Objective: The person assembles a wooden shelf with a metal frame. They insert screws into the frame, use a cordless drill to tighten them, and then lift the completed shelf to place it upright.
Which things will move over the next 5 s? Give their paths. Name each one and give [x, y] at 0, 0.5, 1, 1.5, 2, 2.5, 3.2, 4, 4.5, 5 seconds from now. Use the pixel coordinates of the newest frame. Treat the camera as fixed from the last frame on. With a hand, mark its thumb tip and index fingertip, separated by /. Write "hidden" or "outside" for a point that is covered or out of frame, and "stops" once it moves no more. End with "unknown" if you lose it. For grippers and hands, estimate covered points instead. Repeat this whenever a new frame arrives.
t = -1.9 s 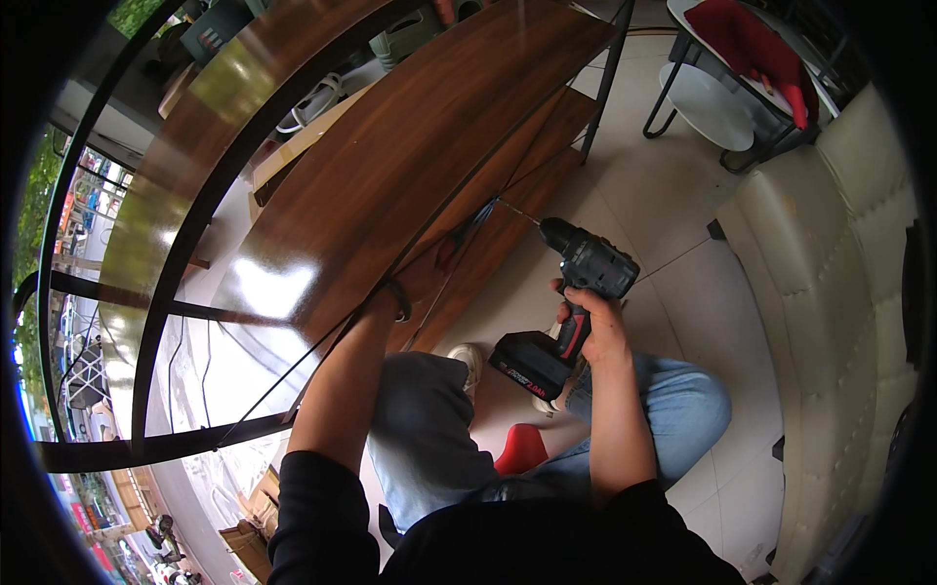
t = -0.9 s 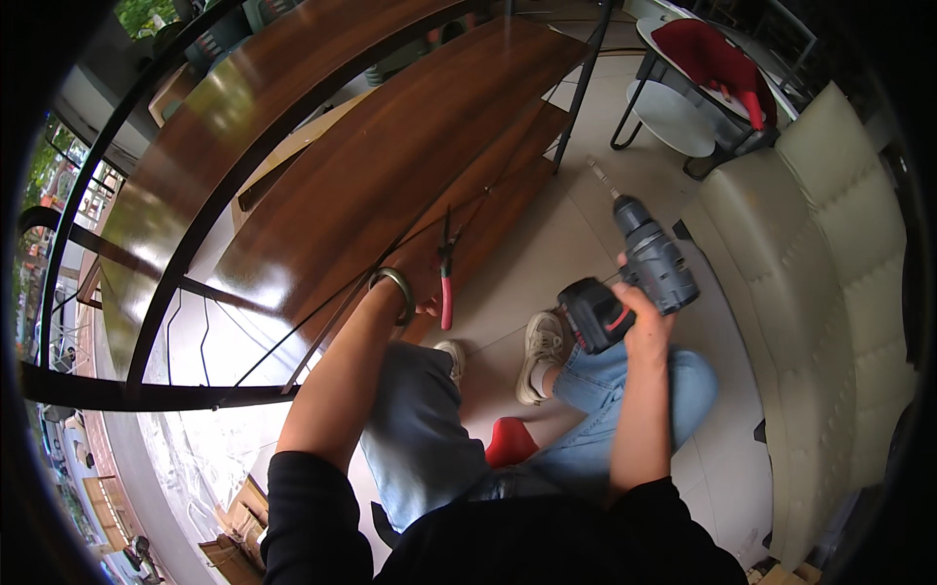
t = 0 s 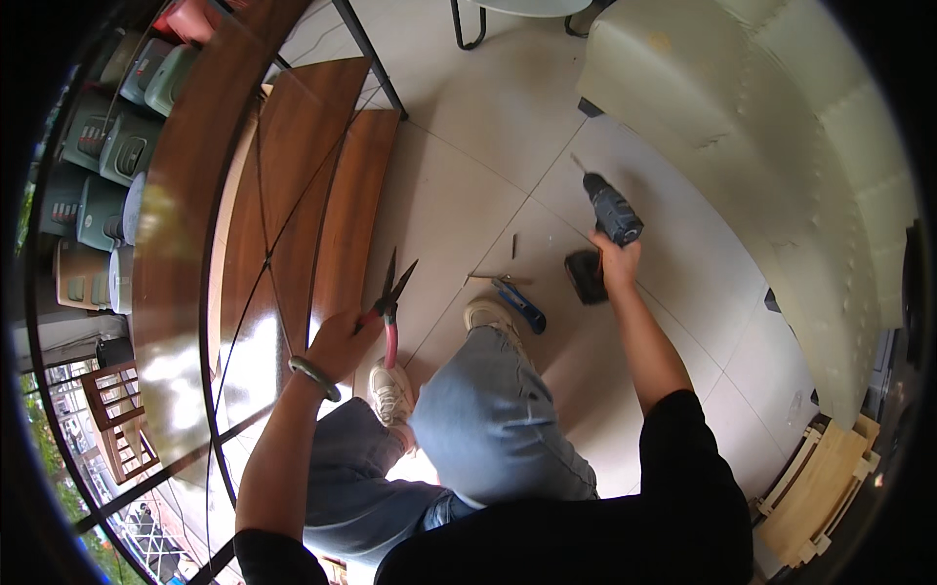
cordless drill: [609, 227] [596, 192] stops
red-handled pliers: [389, 304] [467, 224] [540, 259] [567, 263] stops
blue utility knife: [520, 304] [520, 304] [520, 304] [520, 304] [513, 297] [525, 224] stops
long brass-colored hex key: [495, 278] [495, 278] [495, 278] [495, 278] [495, 278] [495, 278] [495, 278] [495, 278] [495, 278] [515, 268]
short metal screwdriver bit: [514, 246] [514, 246] [514, 246] [514, 246] [514, 246] [514, 246] [491, 237] hidden hidden hidden
left hand: [378, 323]/[369, 329] [461, 252]/[463, 262] [505, 307]/[510, 292] [456, 323]/[458, 320] [451, 334]/[454, 331] [457, 338]/[459, 336] [441, 312]/[448, 314] [409, 329]/[418, 342] [409, 329]/[418, 343] [413, 322]/[421, 337]
right hand: [594, 228]/[602, 228] [581, 232]/[589, 226] [525, 274]/[528, 275] [524, 291]/[523, 282] [527, 311]/[531, 296] [533, 250]/[540, 234] [492, 248]/[494, 247] [513, 284]/[515, 276] [528, 285]/[527, 284] [518, 279]/[530, 281]

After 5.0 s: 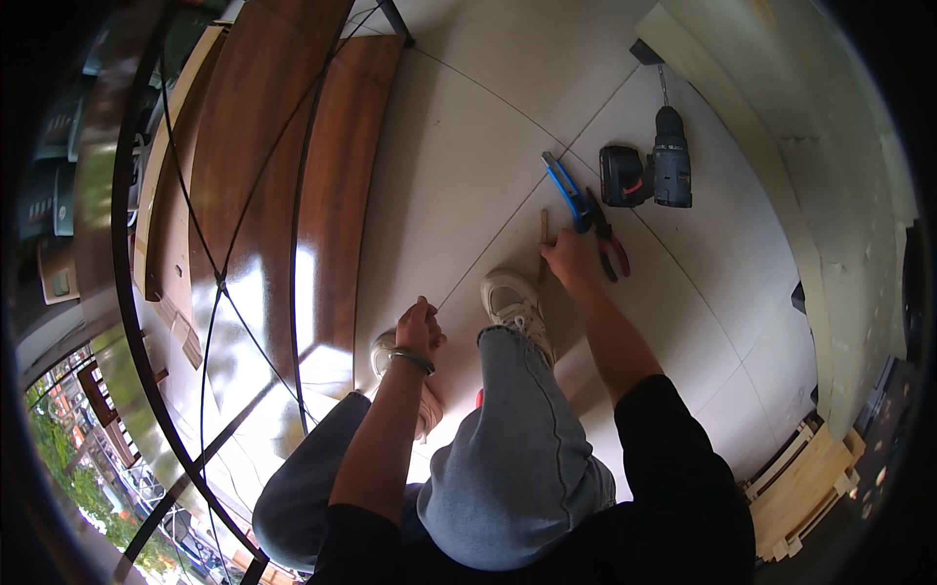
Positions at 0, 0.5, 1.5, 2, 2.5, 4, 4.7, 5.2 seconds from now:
wooden shelf with black metal frame: [231, 234] [231, 234] [231, 234] [181, 167] [181, 206] [87, 189] hidden hidden
left hand: [420, 295]/[430, 313] [452, 318]/[433, 286] outside [222, 571]/[216, 573] [193, 546]/[191, 544] unknown
right hand: [544, 242]/[557, 245] [474, 294]/[484, 290] [281, 512]/[291, 507] [288, 462]/[300, 458] [299, 467]/[317, 452] [338, 481]/[362, 453] unknown

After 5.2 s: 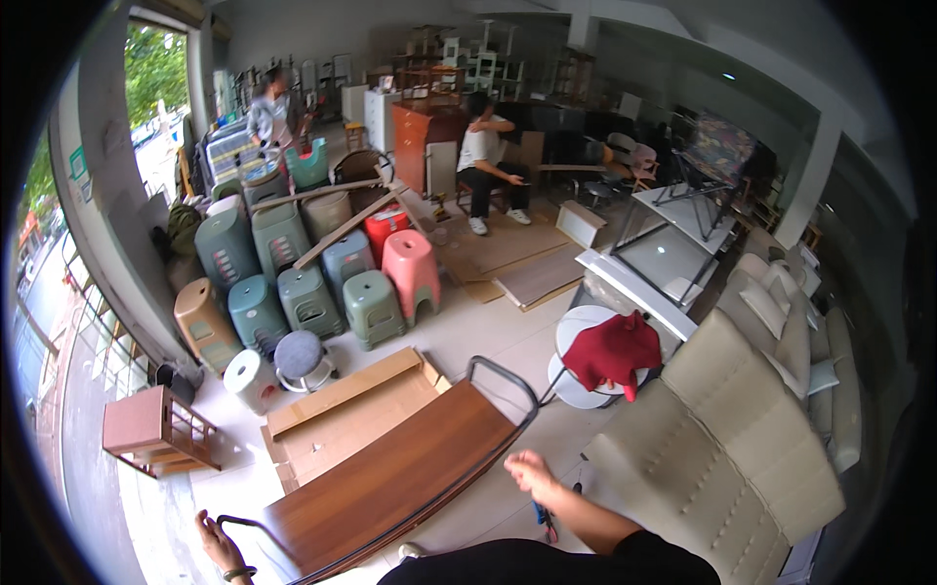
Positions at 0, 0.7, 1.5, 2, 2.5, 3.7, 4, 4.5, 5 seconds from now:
wooden shelf with black metal frame: [392, 480] [375, 486] [304, 506] [188, 543] [113, 532] hidden hidden [68, 447] [86, 429]
left hand: [214, 521]/[206, 511] [226, 562]/[229, 564] [178, 563]/[198, 572] unknown
right hand: [508, 461]/[513, 462] [503, 362]/[520, 373] [454, 338]/[476, 352] [235, 358]/[253, 371] [94, 395]/[107, 394] unknown

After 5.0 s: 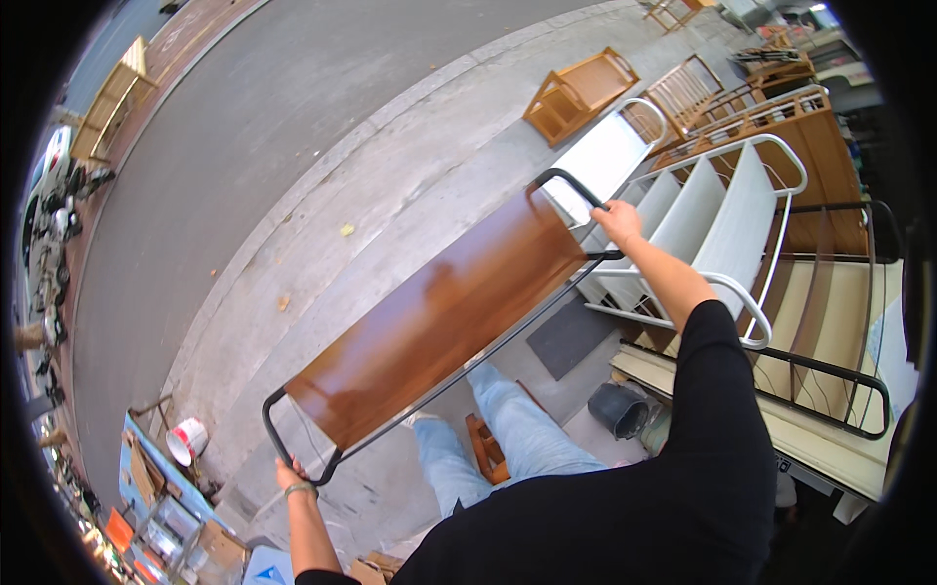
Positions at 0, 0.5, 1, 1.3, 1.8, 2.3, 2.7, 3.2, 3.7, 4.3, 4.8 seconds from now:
wooden shelf with black metal frame: [436, 314] [465, 304] [467, 304] [458, 311] [450, 307] [471, 318] [471, 318] [471, 318] hidden hidden hidden
left hand: [273, 458]/[290, 456] [298, 457]/[317, 460] [300, 447]/[321, 452] [316, 434]/[335, 443] [310, 409]/[331, 415] [382, 481]/[391, 489] [452, 524]/[446, 528] [546, 578]/[545, 577] outside outside outside
right hand: [592, 212]/[601, 217] [612, 185]/[621, 204] [590, 257]/[587, 276] [467, 437]/[468, 451] outside unknown

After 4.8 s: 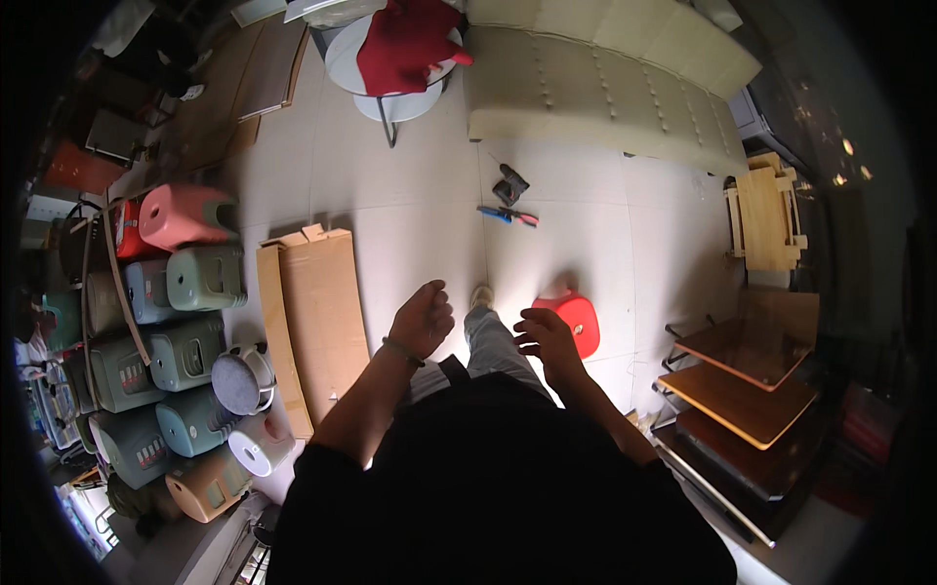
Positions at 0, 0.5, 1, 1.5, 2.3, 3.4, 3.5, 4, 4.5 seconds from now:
cordless drill: [511, 184] [511, 184] [510, 187] [492, 185] [464, 228] [218, 67] [202, 72] [131, 74] [96, 99]
red-handled pliers: [520, 216] [520, 216] [520, 216] [520, 216] [497, 204] [202, 57] [187, 65] hidden hidden
blue utility knife: [495, 214] [495, 214] [495, 214] [496, 207] [499, 194] [196, 47] [181, 56] [118, 68] [86, 98]
left hand: [432, 285]/[444, 284] [478, 179]/[487, 185] [512, 171]/[499, 185] [487, 176]/[484, 178] [444, 221]/[452, 228] [171, 126]/[177, 123] [157, 156]/[161, 153] [95, 151]/[99, 148] [72, 173]/[73, 168]
right hand: [527, 323]/[522, 314] [544, 189]/[540, 191] [549, 203]/[549, 205] [499, 222]/[498, 221] [506, 215]/[505, 211] [212, 41]/[207, 69] [195, 50]/[191, 74] [122, 63]/[124, 79] [89, 91]/[91, 103]

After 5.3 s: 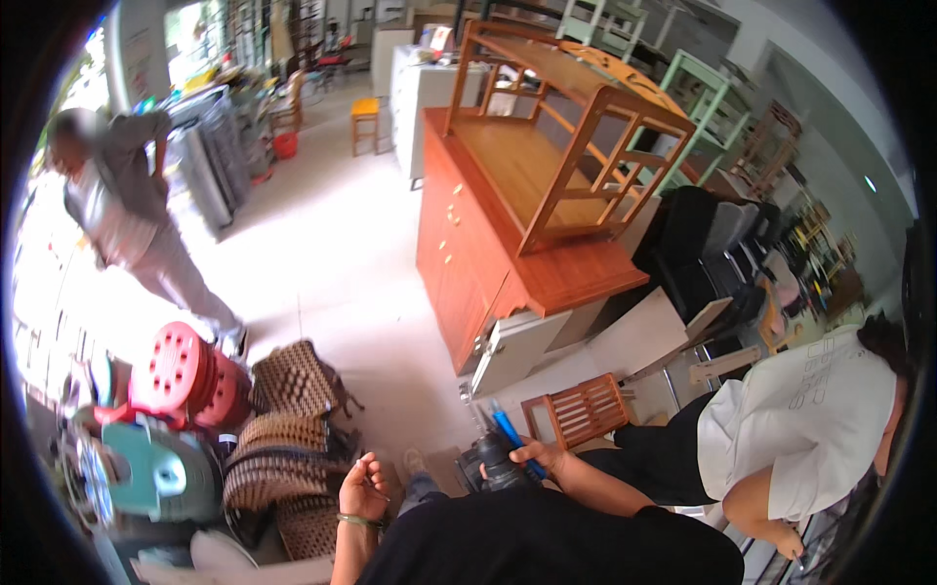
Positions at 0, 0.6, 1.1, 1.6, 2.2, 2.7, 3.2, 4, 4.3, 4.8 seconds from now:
cordless drill: [498, 462] [406, 267] [379, 153] [367, 101] [342, 75] [352, 62] [366, 57] [420, 46] [442, 45] [471, 50]
red-handled pliers: hidden [402, 236] [379, 137] [378, 94] [342, 70] [360, 58] [375, 54] [428, 46] hidden hidden
blue utility knife: [511, 433] [417, 244] [390, 142] [381, 94] [347, 70] [362, 59] [376, 55] [428, 45] [450, 44] [474, 49]
left hand: [356, 459]/[368, 455] [330, 271]/[336, 274] [293, 208]/[292, 208] [340, 95]/[340, 93] [269, 114]/[272, 110] [334, 54]/[335, 53] [341, 59]/[341, 58] [420, 43]/[418, 43] [438, 46]/[439, 49] [462, 55]/[472, 55]
right hand: [511, 455]/[482, 448] [415, 254]/[404, 263] [388, 142]/[378, 154] [374, 95]/[366, 103] [345, 69]/[339, 78] [357, 60]/[356, 64] [370, 54]/[369, 59] [423, 43]/[422, 49] [445, 42]/[444, 47] [476, 48]/[474, 51]

